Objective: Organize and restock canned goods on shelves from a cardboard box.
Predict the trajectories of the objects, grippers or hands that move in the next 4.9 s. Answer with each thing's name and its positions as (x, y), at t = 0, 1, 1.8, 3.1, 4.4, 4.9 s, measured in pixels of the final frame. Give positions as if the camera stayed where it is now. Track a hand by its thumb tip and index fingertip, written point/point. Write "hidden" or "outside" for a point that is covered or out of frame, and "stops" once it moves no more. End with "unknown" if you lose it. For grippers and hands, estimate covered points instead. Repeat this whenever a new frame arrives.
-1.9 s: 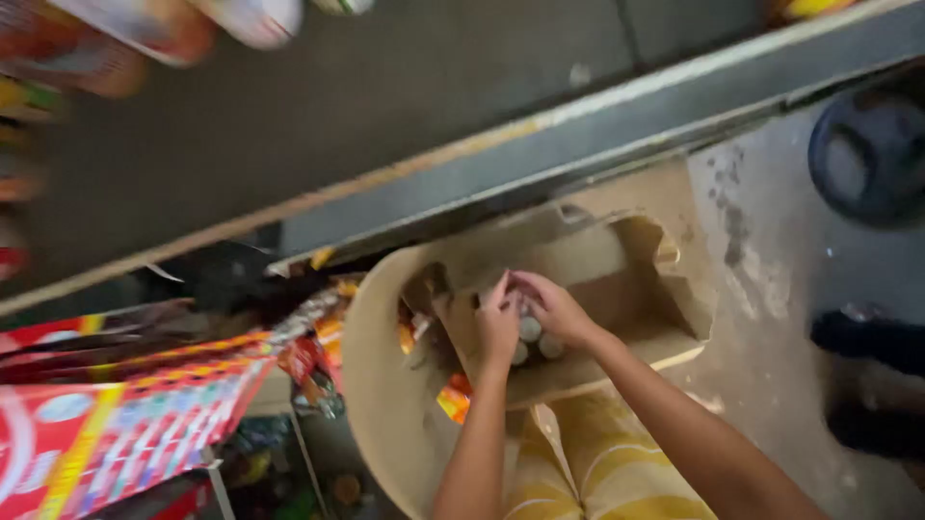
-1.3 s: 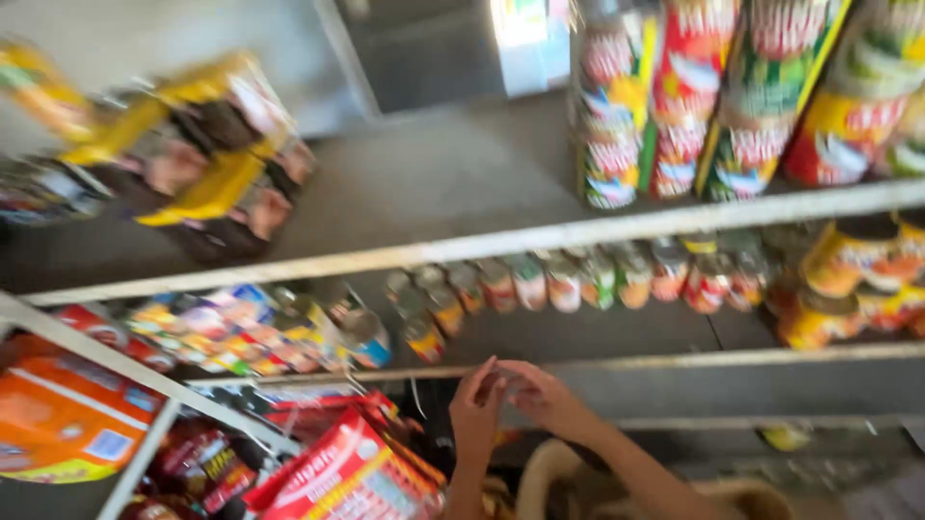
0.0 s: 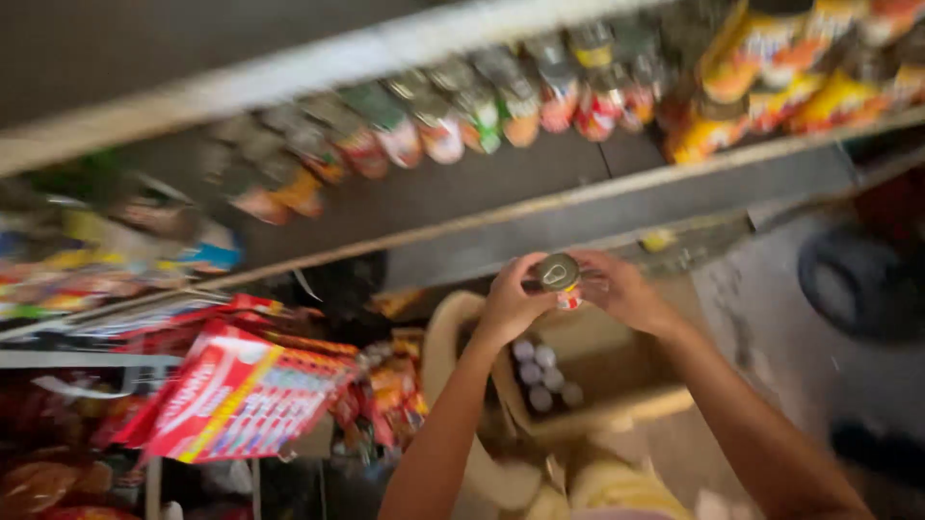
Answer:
small yellow and red can: (559, 280) (551, 317) hidden hidden (525, 331) (525, 331)
small yellow-orange can: (293, 185) (293, 185) (293, 185) (391, 233) (560, 347) hidden
left hand: (560, 295)/(547, 256) (554, 313)/(541, 292) (494, 292)/(482, 274) (393, 273)/(353, 244) (554, 346)/(555, 328) (540, 311)/(529, 290)
right hand: (577, 292)/(568, 254) (548, 318)/(542, 295) (499, 306)/(486, 284) (399, 256)/(377, 217) (567, 342)/(556, 327) (542, 312)/(535, 295)

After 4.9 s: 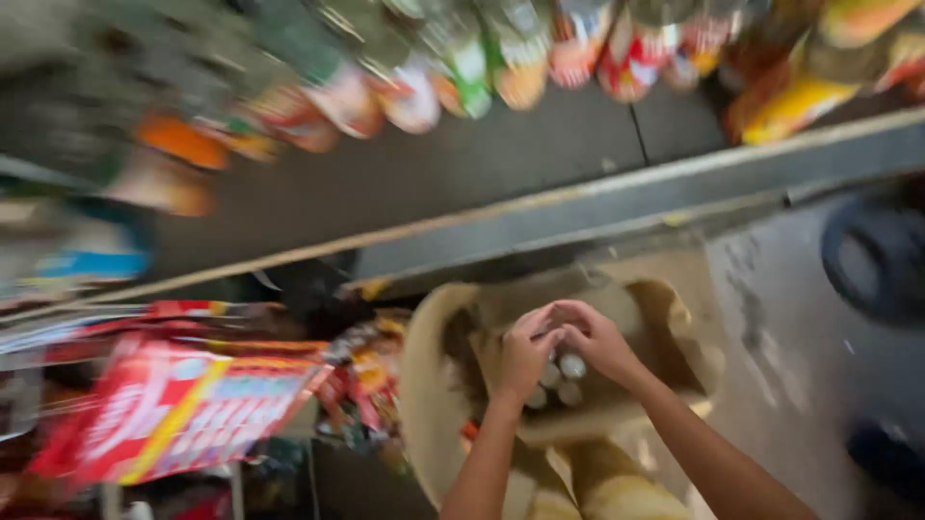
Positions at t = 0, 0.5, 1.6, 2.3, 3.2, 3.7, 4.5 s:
peach-label can with green lid: (162, 181) (162, 181) (358, 269) (609, 346) (569, 348) hidden hidden
bright orange can: (176, 136) (176, 136) (176, 136) (176, 136) (176, 136) (176, 136) (215, 236)
left hand: (562, 332)/(551, 305) (388, 310)/(369, 275) (368, 319)/(315, 260) (616, 366)/(601, 328) (572, 358)/(565, 336) (461, 372)/(459, 344) (232, 279)/(190, 237)
right hand: (563, 328)/(556, 306) (402, 301)/(382, 271) (396, 291)/(387, 246) (624, 360)/(614, 329) (575, 366)/(565, 352) (483, 382)/(470, 343) (226, 291)/(191, 242)

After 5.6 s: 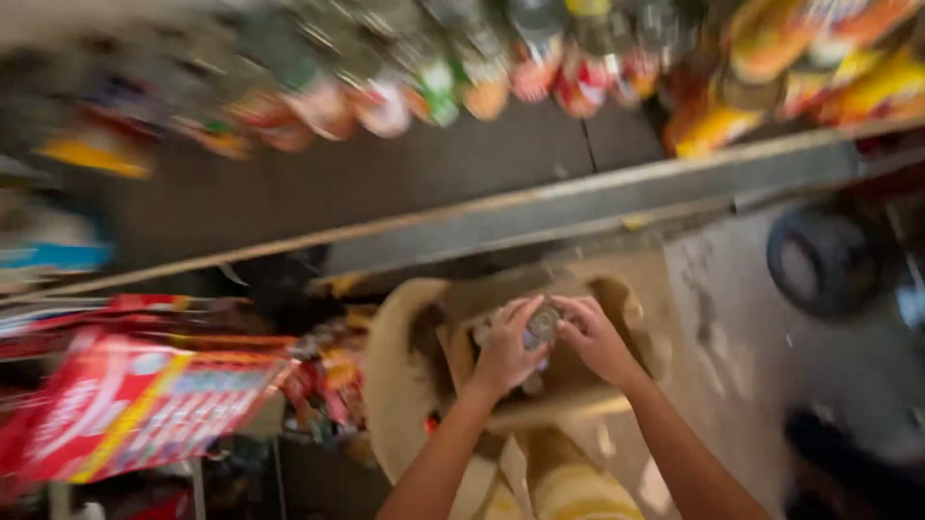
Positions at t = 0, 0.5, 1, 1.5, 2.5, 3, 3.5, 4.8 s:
bright orange can: (541, 324) (539, 281) (535, 277) hidden hidden hidden hidden (527, 313)
dark and orange label can: (214, 127) (214, 127) (214, 127) (214, 127) (226, 199) (217, 234) (519, 325) hidden
left hand: (547, 342)/(540, 297) (546, 297)/(538, 267) (541, 291)/(534, 273) (502, 294)/(493, 267) (231, 214)/(189, 165) (237, 251)/(195, 249) (533, 349)/(512, 327) (537, 339)/(528, 325)
right hand: (564, 325)/(557, 300) (551, 301)/(550, 281) (554, 301)/(544, 278) (512, 304)/(504, 271) (242, 233)/(205, 177) (264, 266)/(243, 204) (537, 350)/(545, 306) (531, 345)/(521, 334)

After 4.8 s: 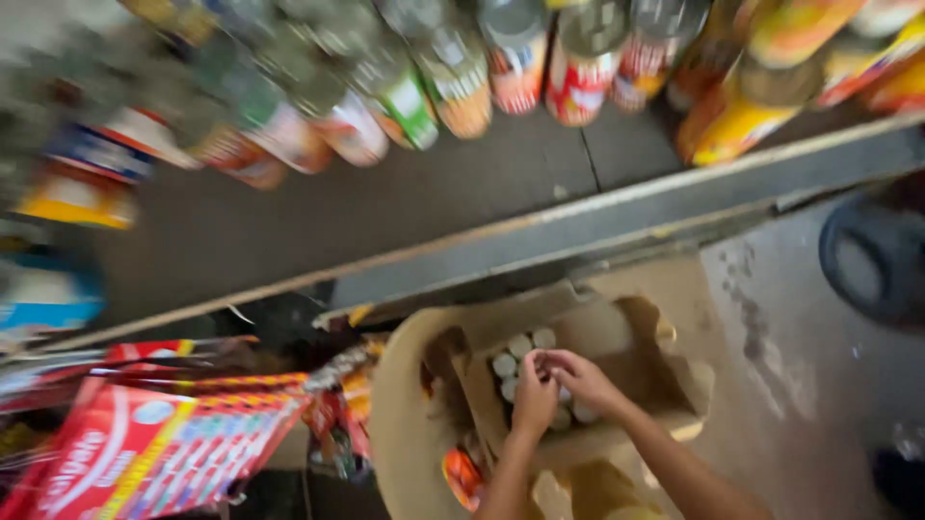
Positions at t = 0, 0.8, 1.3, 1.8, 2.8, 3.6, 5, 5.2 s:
red-brown can with pull tab: (238, 152) (271, 168) (296, 203) (483, 331) (552, 345) hidden hidden outside
white and pink can with green lid: (282, 130) (282, 130) (282, 130) (282, 130) (282, 130) (282, 130) (334, 250) (441, 272)
left hand: (556, 367)/(545, 351) (189, 268)/(85, 232) (242, 290)/(177, 265) (454, 440)/(429, 377) (552, 356)/(549, 334) (533, 393)/(533, 366) (332, 322)/(281, 307) (431, 359)/(374, 283)
right hand: (551, 372)/(539, 358) (230, 282)/(186, 239) (275, 275)/(265, 230) (484, 418)/(489, 359) (553, 357)/(555, 332) (542, 400)/(537, 368) (347, 331)/(290, 276) (444, 347)/(448, 282)

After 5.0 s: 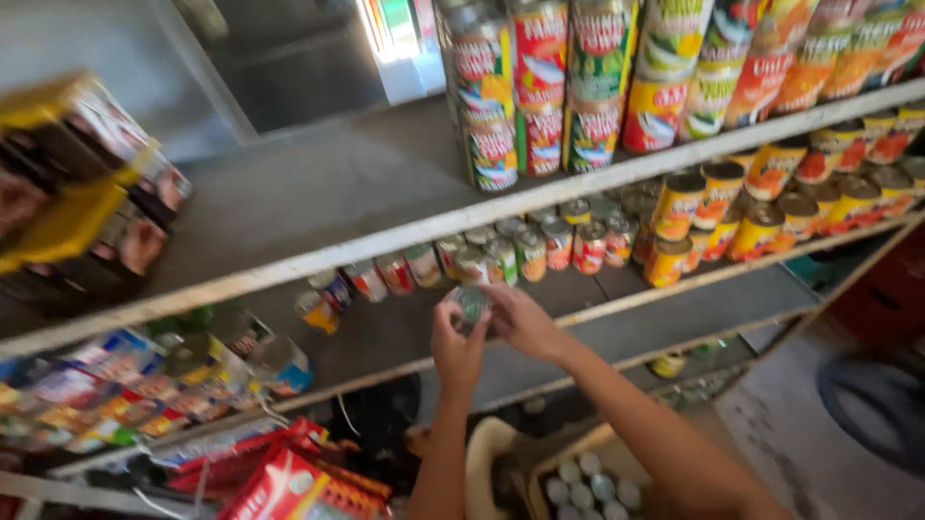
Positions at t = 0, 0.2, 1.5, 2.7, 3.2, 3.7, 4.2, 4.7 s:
white and pink can with green lid: (467, 308) (527, 315) (598, 398) hidden hidden hidden hidden (614, 427)
white-label can with gold lid: (473, 267) (473, 267) hidden (495, 287) (498, 308) (653, 349) (636, 374) (601, 384)
left hand: (489, 314)/(463, 308) (542, 323)/(510, 294) (605, 408)/(595, 391) (487, 285)/(478, 262) (508, 312)/(490, 304) (650, 368)/(633, 335) (635, 394)/(625, 372) (611, 412)/(598, 391)
right hand: (495, 319)/(476, 287) (542, 335)/(543, 296) (607, 406)/(598, 384) (511, 294)/(494, 265) (515, 323)/(513, 285) (655, 377)/(662, 337) (647, 395)/(640, 366) (613, 407)/(609, 379)

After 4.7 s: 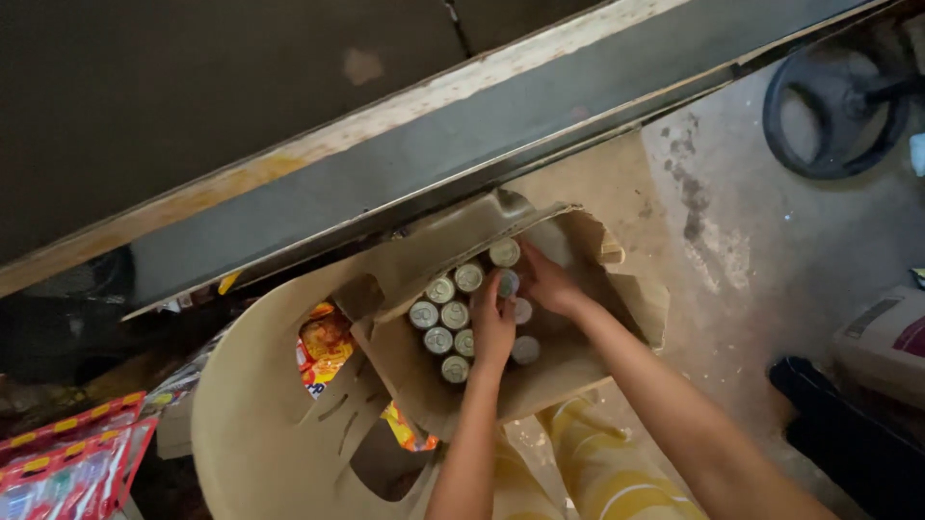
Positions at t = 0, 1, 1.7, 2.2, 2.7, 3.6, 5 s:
white-label can with gold lid: (504, 254) hidden hidden hidden (546, 311) (546, 311) hidden
green-label can: (160, 108) (160, 108) (235, 258) (645, 425) (585, 378) hidden hidden
light orange Fresca tuna can: (297, 80) (297, 80) (297, 80) (297, 80) (297, 80) (297, 80) (413, 270)
left hand: (512, 299)/(497, 269) (340, 396)/(321, 321) outside outside/(687, 472) (592, 401)/(583, 359) (569, 392)/(559, 366) (487, 367)/(348, 280)
right hand: (517, 282)/(518, 236) (385, 391)/(348, 331) (257, 416)/(183, 265) (644, 483)/(671, 409) (584, 397)/(585, 355) (558, 393)/(550, 374) (521, 453)/(496, 302)

